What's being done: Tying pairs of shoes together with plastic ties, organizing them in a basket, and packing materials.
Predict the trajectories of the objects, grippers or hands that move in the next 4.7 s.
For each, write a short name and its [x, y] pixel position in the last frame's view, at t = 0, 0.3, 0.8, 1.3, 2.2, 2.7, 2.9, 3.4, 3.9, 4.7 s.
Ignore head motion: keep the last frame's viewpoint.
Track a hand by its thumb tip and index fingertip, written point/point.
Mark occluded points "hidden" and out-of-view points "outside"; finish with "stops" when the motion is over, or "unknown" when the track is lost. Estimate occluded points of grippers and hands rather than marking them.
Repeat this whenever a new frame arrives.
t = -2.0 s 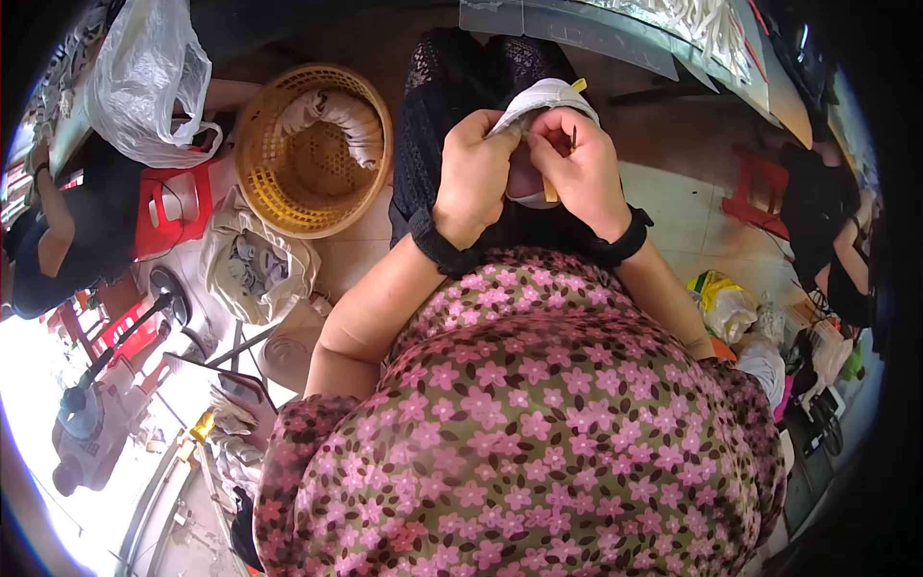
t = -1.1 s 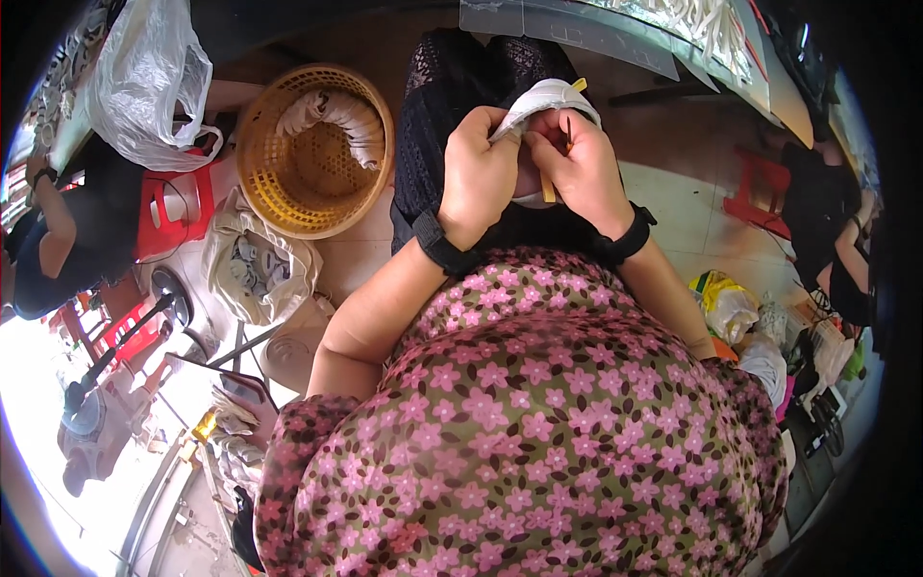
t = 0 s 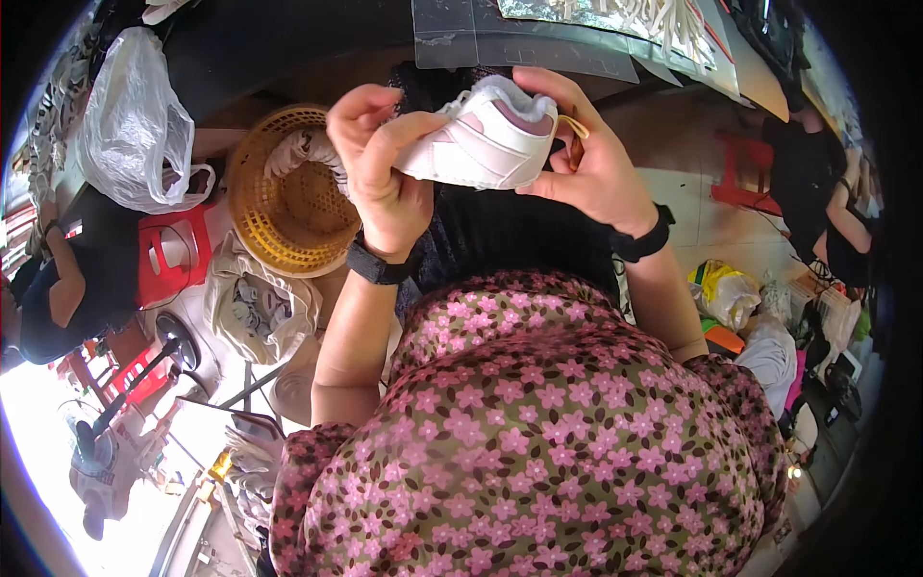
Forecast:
white and pink shoe upper with yellow tab: [479, 141] [463, 131] [449, 113] [478, 115] [459, 118] [381, 75] [347, 29] outside outside outside
green-handled lacing awl: hidden hidden [571, 129] [560, 136] [554, 132] [518, 62] [484, 35] outside hidden outside
left hand: [432, 142]/[435, 123] [382, 124]/[428, 96] [441, 142]/[447, 95] [463, 147]/[457, 122] [462, 150]/[438, 129] [423, 121]/[352, 62] [369, 72]/[303, 14] unknown
right hand: [525, 182]/[523, 88] [506, 164]/[528, 140] [540, 146]/[517, 103] [535, 104]/[521, 113] [524, 104]/[513, 114] [461, 59]/[432, 55] outside/[395, 18] unknown

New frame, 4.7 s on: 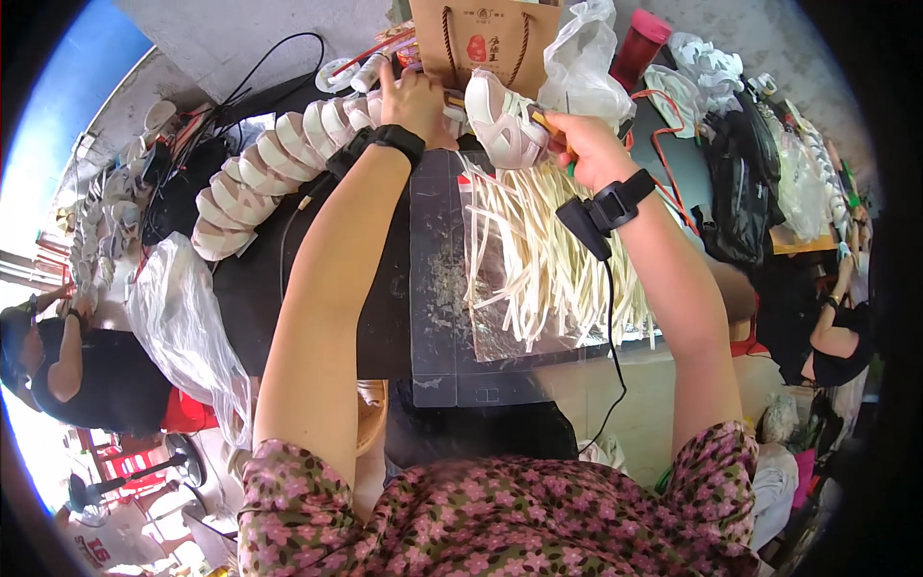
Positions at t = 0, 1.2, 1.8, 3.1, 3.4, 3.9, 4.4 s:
white and pink shoe upper with yellow tab: [505, 121] [485, 113] hidden [405, 155] [419, 140] [413, 140] [406, 140]
long nested stack of white shoe uppers: [260, 173] [245, 182] [253, 186] [246, 183] [240, 189] [243, 190] [249, 191]
short nested stack of white shoe uppers: [358, 115] [441, 113] [393, 118] [393, 118] [394, 124] [375, 130] [408, 124]
green-handled lacing awl: [568, 162] hidden [490, 184] hidden hidden hidden hidden
left hand: [435, 129]/[428, 88] [393, 138]/[356, 91] [357, 271]/[336, 243] [221, 235]/[212, 255] [207, 230]/[208, 234] [211, 232]/[213, 233] [223, 231]/[226, 233]
right hand: [542, 111]/[539, 123] [495, 88]/[507, 112] [449, 136]/[441, 139] [482, 160]/[476, 143] [412, 129]/[452, 116] [400, 155]/[402, 104] [322, 160]/[297, 132]

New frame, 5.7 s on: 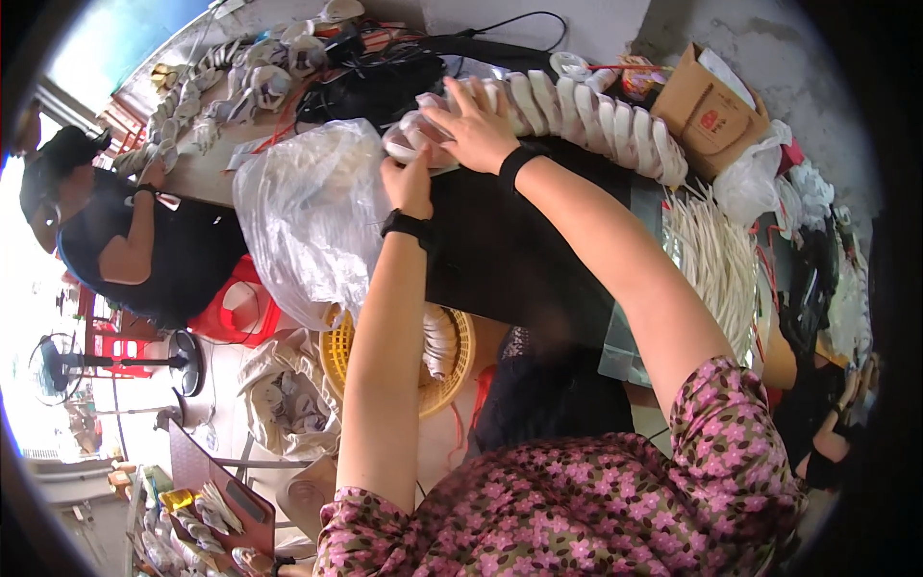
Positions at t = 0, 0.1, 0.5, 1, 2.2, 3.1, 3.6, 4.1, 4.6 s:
white and pink shoe upper with yellow tab: [672, 156] [672, 156] [660, 147] [655, 133] [663, 136] [663, 135] [648, 143] hidden hidden
long nested stack of white shoe uppers: [459, 115] [451, 115] [467, 113] [488, 98] [499, 102] [518, 112] [515, 104] [515, 114] [499, 193]
left hand: [425, 146]/[407, 152] [411, 135]/[401, 137] [391, 116]/[405, 114] [435, 77]/[445, 79] [431, 77]/[451, 73] [502, 101]/[483, 72] [507, 95]/[512, 75] [462, 88]/[497, 94] [481, 217]/[488, 199]
right hand: [445, 140]/[426, 109] [464, 127]/[456, 88] [649, 129]/[657, 130] [634, 131]/[641, 124] [658, 107]/[642, 117] [644, 128]/[648, 118] [649, 141]/[663, 108] [541, 64]/[551, 64] [512, 127]/[500, 116]

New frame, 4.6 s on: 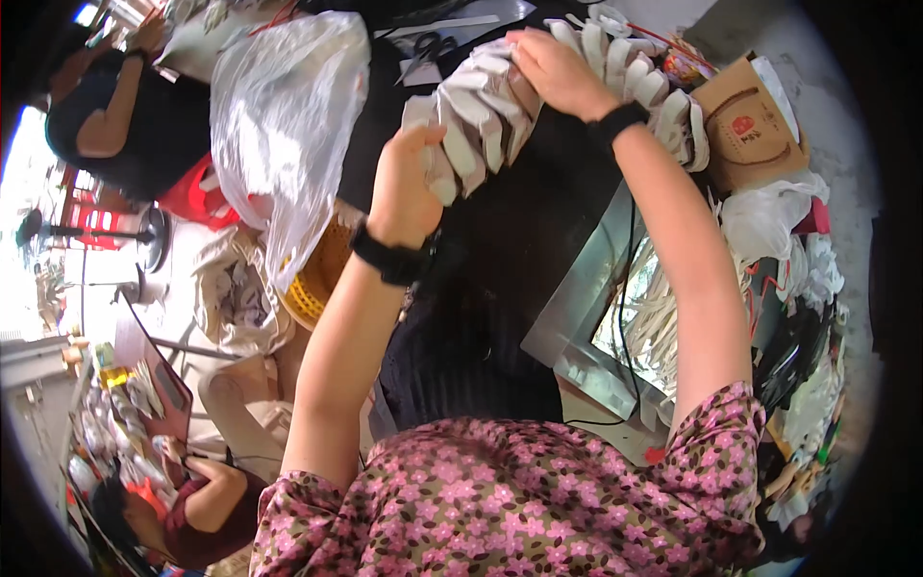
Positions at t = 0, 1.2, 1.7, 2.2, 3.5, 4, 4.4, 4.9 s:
long nested stack of white shoe uppers: [476, 115] [463, 292] [303, 309] [320, 267] [340, 229] [343, 222] [346, 216] [352, 219]
left hand: [439, 128]/[456, 115] [366, 408]/[375, 319] [249, 349]/[266, 324] [312, 293]/[308, 284] [330, 253]/[329, 243] [318, 238]/[320, 228] [319, 221]/[317, 225] [317, 220]/[326, 225]
right hand: [514, 54]/[507, 41] [476, 218]/[468, 182] [302, 269]/[304, 256] [311, 240]/[310, 230] [329, 219]/[330, 199] [336, 211]/[353, 201] [352, 209]/[360, 197] [345, 201]/[368, 195]

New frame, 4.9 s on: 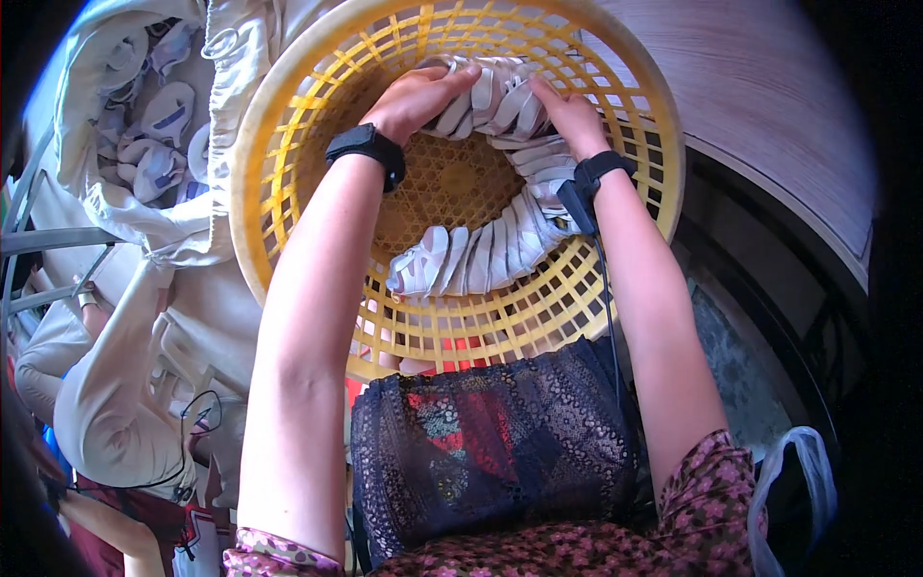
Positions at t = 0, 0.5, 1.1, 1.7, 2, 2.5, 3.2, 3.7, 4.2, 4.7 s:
long nested stack of white shoe uppers: [490, 98] [478, 85] [494, 101] [490, 102] [484, 97] [566, 255] stops
short nested stack of white shoe uppers: [787, 472] [787, 472] [787, 472] [787, 472] [787, 472] [787, 472] [786, 472] [786, 468] hidden outside
left hand: [469, 70]/[454, 80] [465, 68]/[447, 69] [466, 112]/[463, 80] [421, 119]/[434, 82] [419, 138]/[401, 80] [402, 494]/[388, 451] [780, 534]/[802, 498] [782, 512]/[787, 494] unknown
right hand: [534, 79]/[554, 97] [536, 77]/[544, 74] [535, 114]/[560, 99] [530, 131]/[567, 100] [535, 127]/[569, 95] [434, 538]/[442, 517] [768, 507]/[769, 491] [769, 503]/[771, 484] unknown

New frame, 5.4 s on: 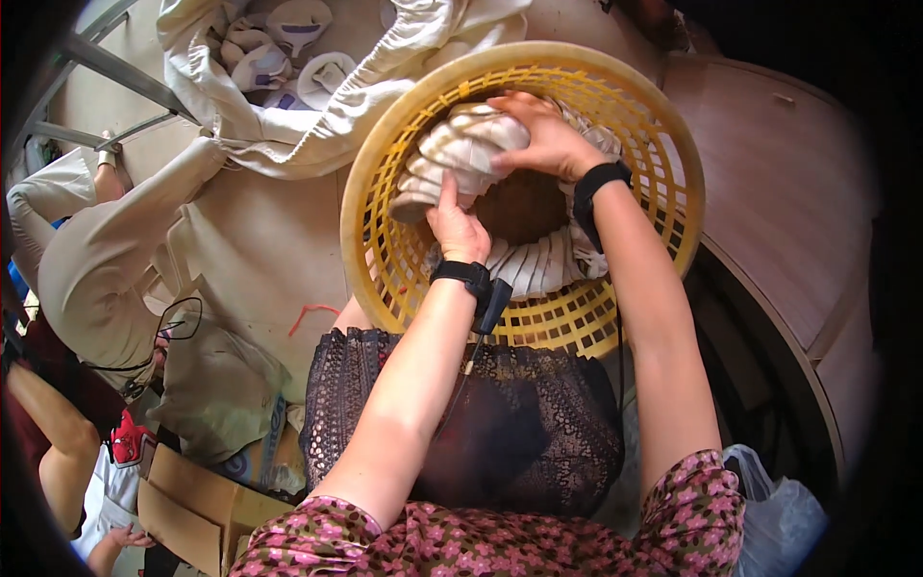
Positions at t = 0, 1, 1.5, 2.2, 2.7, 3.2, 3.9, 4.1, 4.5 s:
short nested stack of white shoe uppers: [459, 153] [482, 146] [479, 150] [479, 150] [479, 150] [479, 150] hidden hidden hidden
small white plastic bag: outside outside outside outside outside outside outside [640, 570] outside
left hand: [447, 177]/[446, 169] [472, 152]/[460, 170] [486, 331]/[486, 318] unknown
right hand: [497, 165]/[496, 107] [539, 186]/[574, 164] [451, 563]/[466, 549] unknown

